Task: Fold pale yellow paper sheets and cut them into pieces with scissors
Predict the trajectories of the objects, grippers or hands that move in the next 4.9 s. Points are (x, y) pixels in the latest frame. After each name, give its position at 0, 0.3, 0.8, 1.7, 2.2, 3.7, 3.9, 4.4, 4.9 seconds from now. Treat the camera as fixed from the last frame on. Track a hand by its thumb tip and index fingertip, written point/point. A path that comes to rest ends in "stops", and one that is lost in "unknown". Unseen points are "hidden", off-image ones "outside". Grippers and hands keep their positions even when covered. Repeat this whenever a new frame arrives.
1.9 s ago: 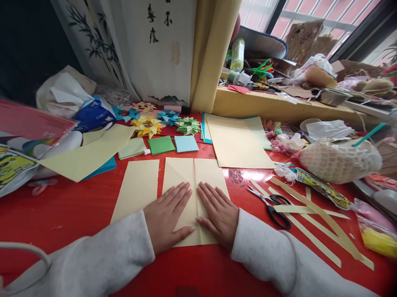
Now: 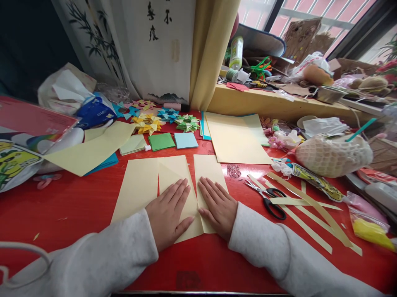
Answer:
pale yellow paper rectangle: (136, 190) (136, 190) (136, 190) (136, 190) (136, 190) (138, 216) (144, 224) (136, 203) (120, 170)
pale yellow paper rectangle: (179, 196) (178, 196) (179, 195) (177, 195) (176, 195) (182, 204) (182, 204) (182, 204) hidden
pale yellow paper rectangle: (213, 191) (212, 191) (210, 191) (212, 191) (213, 191) (222, 224) (210, 218) (180, 204) (181, 211)
left hand: (193, 218)/(192, 188) (192, 218)/(191, 189) (196, 220)/(197, 190) (196, 223)/(194, 191) (194, 222)/(193, 192) (141, 177)/(151, 169) (147, 173)/(144, 168) (133, 157)/(130, 166) unknown
right hand: (198, 208)/(199, 183) (200, 207)/(199, 183) (197, 230)/(197, 189) (197, 221)/(199, 188) (200, 215)/(200, 187) (225, 294)/(218, 261) unknown

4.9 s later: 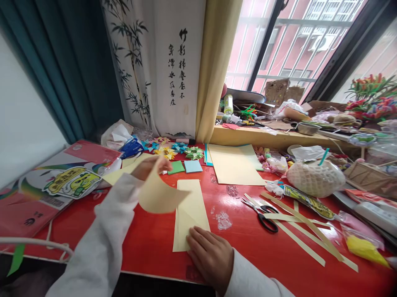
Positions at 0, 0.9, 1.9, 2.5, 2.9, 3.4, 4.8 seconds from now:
pale yellow paper rectangle: (156, 183) (145, 142) (133, 175) (124, 157) (194, 168) (197, 190) (200, 183)
pale yellow paper rectangle: (123, 172) (123, 172) (142, 178) hidden hidden hidden hidden
right hand: (191, 248)/(186, 238) (200, 252)/(189, 241) (196, 257)/(187, 255) (209, 241)/(202, 225) (222, 190)/(237, 162) (220, 190)/(226, 174) (223, 188)/(219, 180)

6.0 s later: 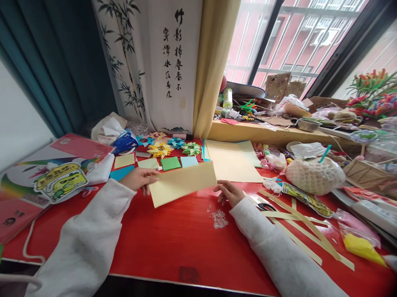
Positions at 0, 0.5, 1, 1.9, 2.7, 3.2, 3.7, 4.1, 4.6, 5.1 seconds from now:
pale yellow paper rectangle: (184, 183) (124, 164) (128, 170) stops
large pale yellow paper sheet: (233, 161) (233, 161) (233, 161) (232, 158) (242, 152) (220, 219) (189, 229) (194, 225) (200, 208) (200, 201)
left hand: (159, 179)/(160, 175) (112, 177)/(111, 175) (112, 183)/(105, 183) (223, 177)/(221, 177) (217, 160)/(231, 156) (171, 267)/(190, 245) unknown
right hand: (220, 185)/(217, 183) (219, 187)/(216, 186) (220, 188)/(216, 185) (250, 171)/(246, 168) (216, 197)/(209, 192) unknown

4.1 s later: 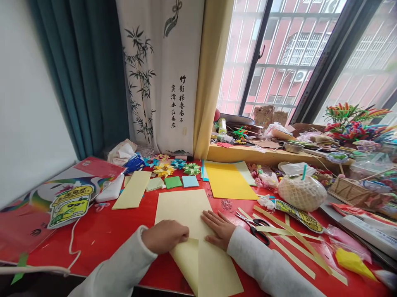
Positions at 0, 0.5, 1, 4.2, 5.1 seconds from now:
large pale yellow paper sheet: (194, 233) (200, 220) (200, 212) (203, 210) (178, 227)
left hand: (186, 235)/(185, 241) (200, 207)/(199, 211) (204, 203)/(201, 205) (172, 244)/(181, 219) (160, 225)/(157, 216)

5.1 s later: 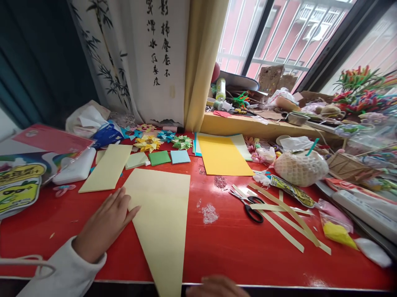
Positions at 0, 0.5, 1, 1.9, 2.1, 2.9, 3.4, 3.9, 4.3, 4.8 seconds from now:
large pale yellow paper sheet: (161, 216) (165, 237) (166, 241) (178, 234) (185, 209) (185, 201) (184, 201) (184, 202) (184, 200) (178, 190)
black-handled scissors: (249, 205) (249, 205) (249, 205) (249, 205) (249, 205) (249, 205) (249, 205) (249, 203) (240, 188) (229, 180)
bunch of thin yellow paper strips: (285, 213) (285, 213) (285, 213) (269, 208) (271, 212) (263, 206) (267, 192) (280, 207) stops
left hand: (140, 211)/(138, 199) (146, 219)/(148, 198) (165, 203)/(170, 189) (163, 203)/(162, 205) (171, 186)/(170, 186) (173, 182)/(172, 179) (174, 183)/(172, 181) (173, 184)/(173, 180) (170, 180)/(174, 178) (166, 182)/(169, 167)

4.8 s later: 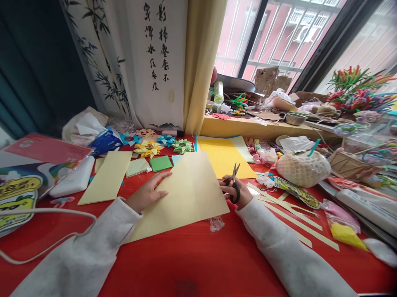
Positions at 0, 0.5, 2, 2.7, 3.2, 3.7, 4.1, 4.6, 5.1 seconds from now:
large pale yellow paper sheet: (183, 198) (185, 208) (181, 173) (178, 159) (183, 159) stops
black-handled scissors: (234, 185) (229, 190) (231, 192) (222, 205) (220, 208) stops
left hand: (170, 190)/(172, 174) (172, 200)/(177, 187) (165, 181)/(166, 179) (160, 175)/(161, 168) (163, 178)/(163, 170) stops
right hand: (221, 186)/(225, 179) (217, 196)/(223, 188) (223, 198)/(216, 182) (213, 214)/(210, 205) (210, 215)/(207, 207) (209, 213)/(206, 207) (209, 212)/(206, 207) stops

